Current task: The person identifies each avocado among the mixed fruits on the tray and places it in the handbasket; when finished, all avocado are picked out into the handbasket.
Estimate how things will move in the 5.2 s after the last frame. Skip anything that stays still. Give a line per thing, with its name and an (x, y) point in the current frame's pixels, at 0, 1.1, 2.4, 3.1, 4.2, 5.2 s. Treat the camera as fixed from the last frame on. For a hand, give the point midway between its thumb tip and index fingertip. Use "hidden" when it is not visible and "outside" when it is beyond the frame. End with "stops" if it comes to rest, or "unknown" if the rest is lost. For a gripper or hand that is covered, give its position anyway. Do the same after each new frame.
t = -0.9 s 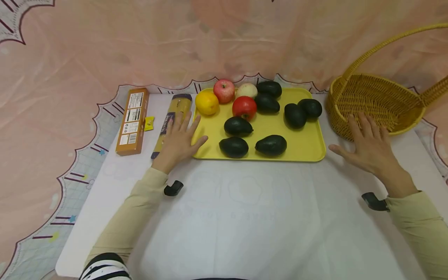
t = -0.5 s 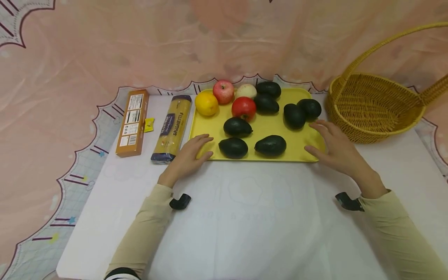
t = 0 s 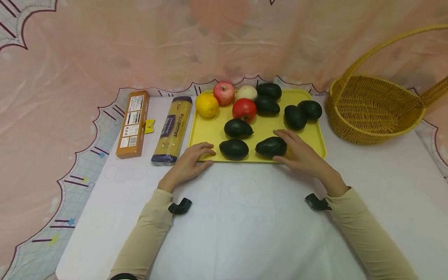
dark green avocado: (272, 147) (305, 128) (359, 113) (356, 120) (355, 124) (355, 124)
right hand: (269, 146) (300, 129) (356, 108) (349, 119) (331, 113) (250, 142)

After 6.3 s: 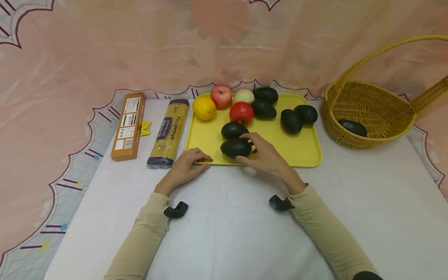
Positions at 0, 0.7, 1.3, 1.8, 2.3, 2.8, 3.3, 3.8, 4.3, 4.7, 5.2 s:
dark green avocado: (236, 148) (275, 127) (321, 114) (349, 114) (363, 113) (370, 116) (366, 119) (363, 121) (363, 120) (370, 126) (370, 126)
right hand: (234, 149) (275, 129) (320, 117) (350, 114) (363, 111) (372, 113) (370, 116) (366, 119) (359, 111) (340, 111) (312, 113)

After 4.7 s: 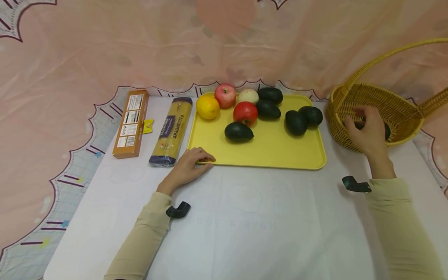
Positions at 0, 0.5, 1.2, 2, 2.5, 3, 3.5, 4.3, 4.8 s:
dark green avocado: (295, 123) (295, 123) (295, 123) (299, 121) (322, 113) (348, 109) (363, 107) (352, 108) (348, 111)
right hand: (346, 113) (318, 114) (290, 122) (294, 119) (319, 110) (346, 104) (364, 104) (351, 102) (345, 106)

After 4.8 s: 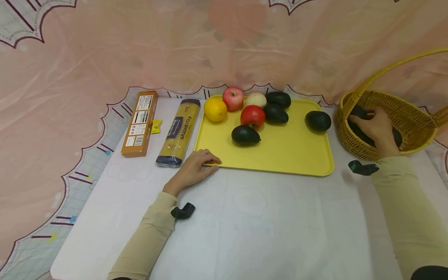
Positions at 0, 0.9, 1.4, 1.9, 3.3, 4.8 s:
dark green avocado: (318, 121) (318, 121) (318, 121) (318, 121) (313, 120) (355, 121)
right hand: (355, 112) (358, 112) (351, 113) (334, 115) (306, 117) (351, 118)

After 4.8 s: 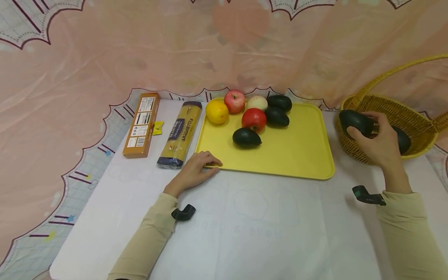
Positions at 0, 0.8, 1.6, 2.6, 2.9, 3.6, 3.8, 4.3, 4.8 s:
dark green avocado: (356, 124) (384, 122) (388, 123) (377, 129) stops
right hand: (351, 121) (379, 119) (388, 120) (373, 123) (375, 122) (351, 120) (338, 122) (310, 127) (283, 135)

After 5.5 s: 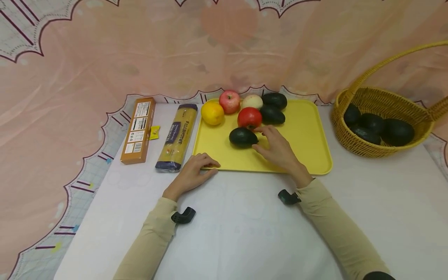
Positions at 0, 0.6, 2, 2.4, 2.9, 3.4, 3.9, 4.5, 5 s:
dark green avocado: (243, 138) (243, 138) (263, 133) (274, 125) (301, 116) (334, 114) (368, 116) (388, 122) (393, 126)
right hand: (249, 139) (239, 137) (260, 132) (273, 124) (301, 113) (335, 112) (368, 115) (389, 117) (392, 119)

